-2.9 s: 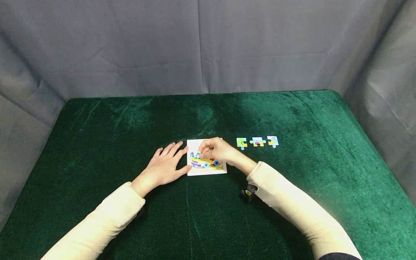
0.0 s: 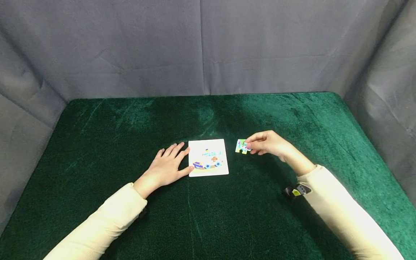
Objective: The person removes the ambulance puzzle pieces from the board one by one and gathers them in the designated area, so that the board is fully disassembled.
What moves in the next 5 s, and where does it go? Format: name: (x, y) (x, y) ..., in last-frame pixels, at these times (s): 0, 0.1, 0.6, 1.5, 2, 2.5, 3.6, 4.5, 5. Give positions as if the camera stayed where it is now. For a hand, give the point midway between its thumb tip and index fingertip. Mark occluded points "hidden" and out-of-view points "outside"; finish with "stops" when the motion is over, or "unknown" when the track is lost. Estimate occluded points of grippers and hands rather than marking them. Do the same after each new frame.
light blue and pink puzzle piece with ambulance windshield: (242, 147) (243, 149) (247, 154) stops
right hand: (245, 144) (246, 145) (248, 148) (249, 147) (246, 143) (225, 151) (247, 150) (209, 153) (208, 154)

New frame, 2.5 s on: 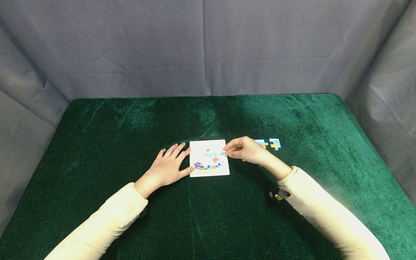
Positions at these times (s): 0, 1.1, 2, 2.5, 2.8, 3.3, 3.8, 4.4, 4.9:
right hand: (227, 151) (248, 150) (210, 154) stops

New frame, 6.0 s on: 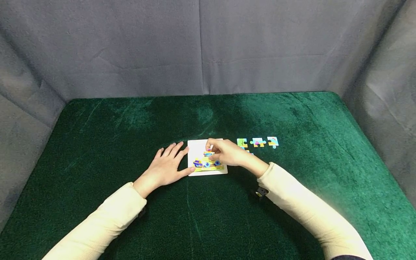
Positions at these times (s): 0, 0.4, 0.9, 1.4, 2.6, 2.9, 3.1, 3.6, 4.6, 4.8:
puzzle piece with ambulance side window: (208, 156) (208, 156) (208, 156) (208, 151) (250, 148) (260, 154) stops
right hand: (209, 154) (209, 155) (209, 154) (210, 150) (252, 144) (260, 147) (261, 148) (261, 148) (245, 145) (231, 150)

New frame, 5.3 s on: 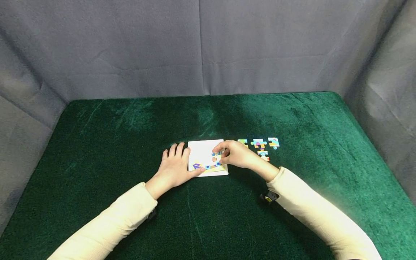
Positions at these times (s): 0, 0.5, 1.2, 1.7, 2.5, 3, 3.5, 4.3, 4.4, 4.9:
light blue puzzle piece with red cross: (216, 157) (216, 157) (216, 156) (216, 154) (222, 149) (246, 142) (267, 147) (278, 155) stops
right hand: (217, 156) (216, 156) (216, 156) (218, 150) (227, 143) (251, 138) (267, 140) (278, 149) (278, 149) (279, 144)

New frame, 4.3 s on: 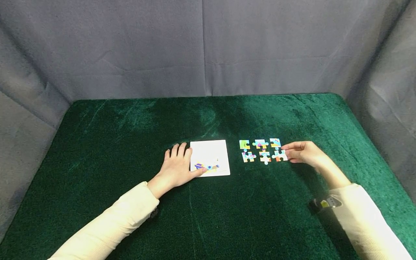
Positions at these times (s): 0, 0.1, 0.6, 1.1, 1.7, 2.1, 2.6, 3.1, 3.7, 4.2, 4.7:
yellow and purple corner puzzle piece: (198, 166) (198, 166) (198, 166) (198, 166) (198, 166) (200, 167) (200, 166) (199, 165) (200, 159) (230, 155) (252, 168)
right hand: (280, 150) (280, 149) (281, 145) (234, 149) (204, 163) (203, 165) (202, 165) (201, 161) (204, 154) (230, 148) (252, 159)

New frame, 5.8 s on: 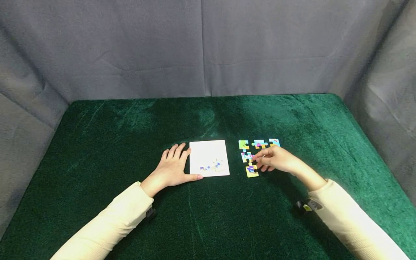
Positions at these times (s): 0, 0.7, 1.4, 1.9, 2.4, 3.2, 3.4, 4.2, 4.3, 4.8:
right hand: (253, 159) (238, 153) (211, 160) (208, 164) (209, 163) (211, 165) (210, 164) (208, 160) (207, 160) (212, 152)

